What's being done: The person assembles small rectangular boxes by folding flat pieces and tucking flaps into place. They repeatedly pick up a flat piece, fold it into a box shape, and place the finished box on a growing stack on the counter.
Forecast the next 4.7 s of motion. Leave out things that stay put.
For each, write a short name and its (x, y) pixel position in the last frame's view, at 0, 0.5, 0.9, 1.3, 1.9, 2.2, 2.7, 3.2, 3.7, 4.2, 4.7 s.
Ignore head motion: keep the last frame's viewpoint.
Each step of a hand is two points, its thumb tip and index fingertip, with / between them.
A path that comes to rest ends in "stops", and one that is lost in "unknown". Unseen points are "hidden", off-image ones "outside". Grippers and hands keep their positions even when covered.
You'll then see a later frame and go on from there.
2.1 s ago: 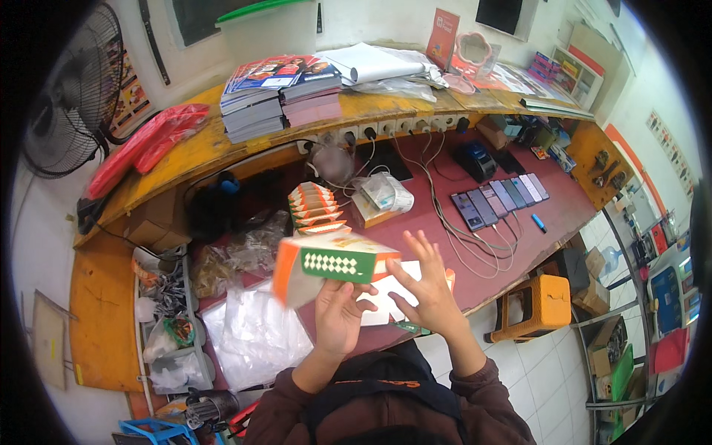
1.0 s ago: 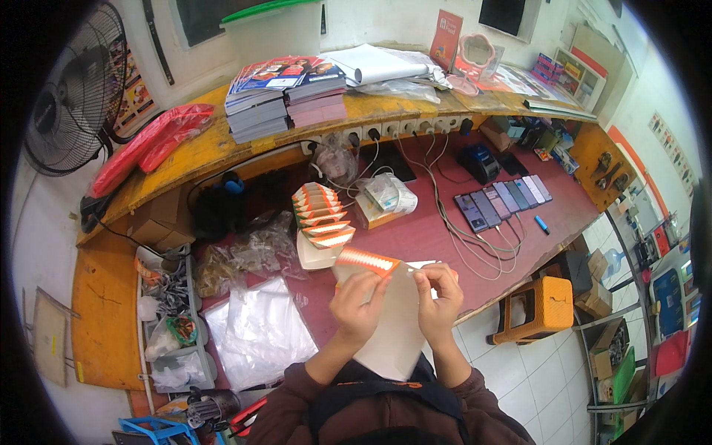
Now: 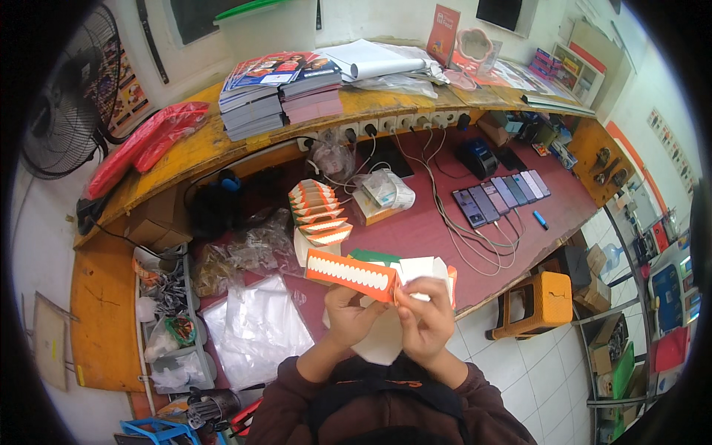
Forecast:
orange, green and white paper food box: (362, 291) (354, 291) (349, 286) (450, 270) (507, 348) (498, 418) outside outside outside outside outside
left hand: (394, 297)/(384, 282) (397, 304)/(395, 289) (392, 301)/(387, 286) (414, 272)/(415, 260) (477, 358)/(480, 350) (484, 396)/(490, 385) (488, 421)/(495, 409) (485, 419)/(488, 412) (452, 443)/(466, 440) outside/(471, 444) outside/(472, 444)
right hand: (394, 305)/(401, 291) (398, 299)/(407, 293) (394, 310)/(396, 301) (425, 314)/(442, 290) (482, 384)/(493, 381) (499, 431)/(504, 431) outside outside outside outside outside

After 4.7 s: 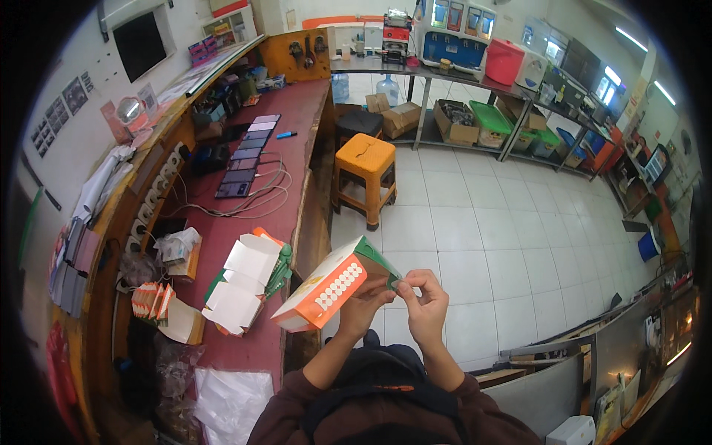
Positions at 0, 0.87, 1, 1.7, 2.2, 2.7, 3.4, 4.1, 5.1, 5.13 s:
orange, green and white paper food box: (336, 285) (398, 333) (388, 342) (342, 282) (220, 299) (177, 315) (179, 324) stops
orange, green and white paper food box: (243, 283) (243, 283) (243, 283) (243, 283) (243, 283) (243, 283) (243, 283) (237, 263) (252, 288) (252, 288)
left hand: (392, 293)/(389, 275) (380, 322)/(361, 300) (349, 308)/(350, 299) (338, 293)/(352, 297) (176, 338)/(171, 334) (183, 342)/(169, 339) (194, 346)/(184, 358) (243, 268)/(239, 261) (277, 281)/(272, 271) (278, 283)/(273, 273)
right hand: (401, 284)/(401, 283) (382, 309)/(390, 299) (367, 325)/(375, 316) (371, 260)/(363, 272) (238, 300)/(225, 291) (187, 308)/(188, 298) (275, 266)/(279, 239) (254, 277)/(240, 258) (282, 271)/(283, 268) (282, 272)/(283, 269)

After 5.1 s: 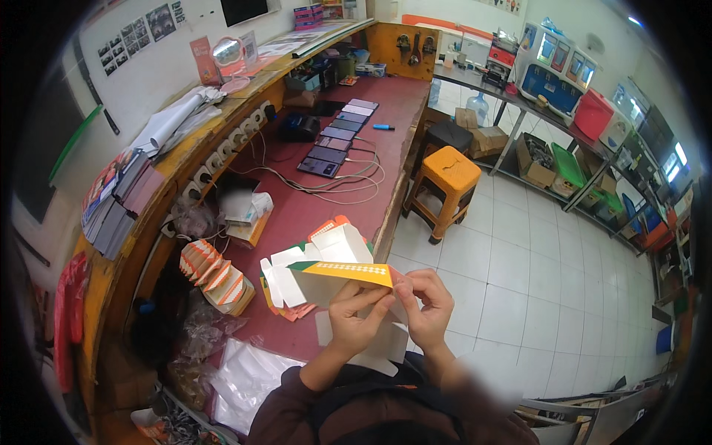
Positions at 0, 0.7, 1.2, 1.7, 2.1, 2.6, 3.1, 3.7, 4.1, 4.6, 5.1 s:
orange, green and white paper food box: (350, 291) (346, 265) (349, 268) (382, 244) (360, 269) (356, 283) (350, 274) (344, 256) (333, 280) (328, 265) (377, 266)
left hand: (389, 298)/(388, 286) (374, 289)/(374, 279) (383, 298)/(381, 285) (340, 259)/(344, 251) (399, 294)/(389, 287) (397, 297)/(385, 277) (392, 296)/(368, 267) (409, 307)/(400, 304) (397, 288)/(402, 286) (398, 292)/(400, 282) (357, 269)/(367, 258)
right hand: (399, 288)/(400, 284) (389, 293)/(392, 285) (392, 306)/(394, 301) (396, 278)/(404, 262) (414, 268)/(412, 265) (399, 285)/(397, 280) (388, 311)/(385, 283) (413, 284)/(414, 282) (406, 286)/(409, 280) (405, 293)/(408, 286) (385, 305)/(391, 270)

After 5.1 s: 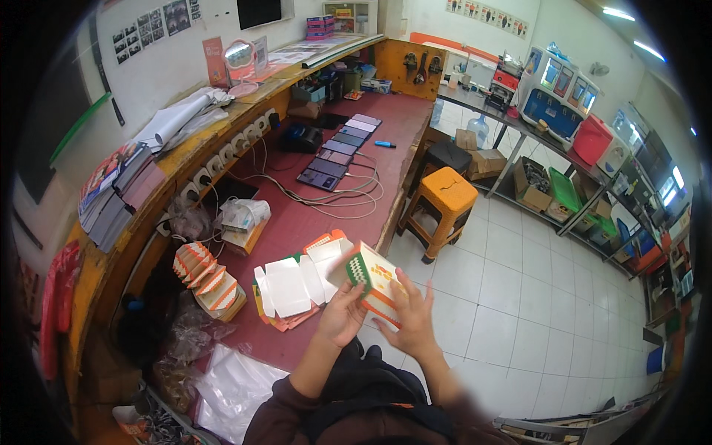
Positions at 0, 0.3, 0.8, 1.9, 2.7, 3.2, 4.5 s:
orange, green and white paper food box: (373, 283) (373, 289) (365, 311) (336, 298) (341, 320) (333, 312) (329, 305)
left hand: (353, 284)/(364, 273) (353, 285)/(368, 275) (393, 311)/(392, 303) (361, 289)/(366, 275) (382, 311)/(373, 292) (377, 310)/(365, 294) (381, 305)/(383, 300)
right hand: (379, 321)/(388, 287) (402, 299)/(406, 292) (400, 303)/(403, 302) (397, 302)/(400, 300) (397, 299)/(399, 298) (389, 314)/(388, 300) (388, 297)/(391, 296)

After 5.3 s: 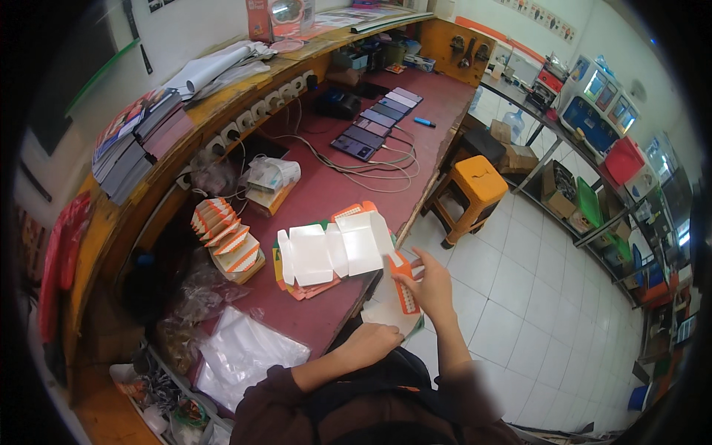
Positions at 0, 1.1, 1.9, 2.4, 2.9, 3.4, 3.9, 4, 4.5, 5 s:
orange, green and white paper food box: (396, 298) (341, 308) (268, 259) (248, 249) (244, 257) stops
orange, green and white paper food box: (334, 249) (334, 249) (334, 249) (334, 249) (334, 249) (331, 254) (317, 233) (321, 235) (335, 219) (357, 254)
left hand: (394, 342)/(391, 340) (338, 309)/(354, 310) (220, 265)/(220, 259) (227, 275)/(219, 256) (226, 268)/(215, 271) (347, 284)/(341, 265) (336, 240)/(331, 236) (330, 237)/(326, 237) (339, 239)/(342, 234) (384, 274)/(384, 263)
right hand: (392, 281)/(412, 252) (373, 277)/(373, 290) (274, 256)/(267, 237) (249, 241)/(247, 227) (273, 244)/(270, 234) (379, 265)/(390, 251) (347, 258)/(339, 234) (350, 252)/(346, 233) (367, 246)/(370, 232) (398, 265)/(401, 263)

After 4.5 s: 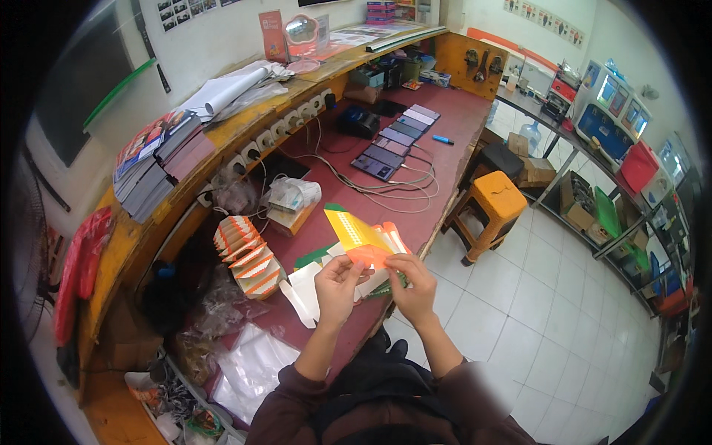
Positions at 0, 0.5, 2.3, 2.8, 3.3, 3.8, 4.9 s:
orange, green and white paper food box: (356, 245) (377, 281) (371, 289) (352, 265) (356, 278) (353, 307) (378, 284)
left hand: (360, 263)/(363, 258) (404, 298)/(403, 287) (406, 303)/(402, 295) (389, 278)/(378, 263) (425, 308)/(421, 303) (417, 304)/(420, 299) (405, 294)/(402, 288)
right hand: (387, 270)/(390, 256) (417, 290)/(419, 288) (419, 299)/(423, 294) (374, 337)/(395, 284) (432, 293)/(431, 294) (424, 305)/(427, 294) (430, 293)/(429, 292)

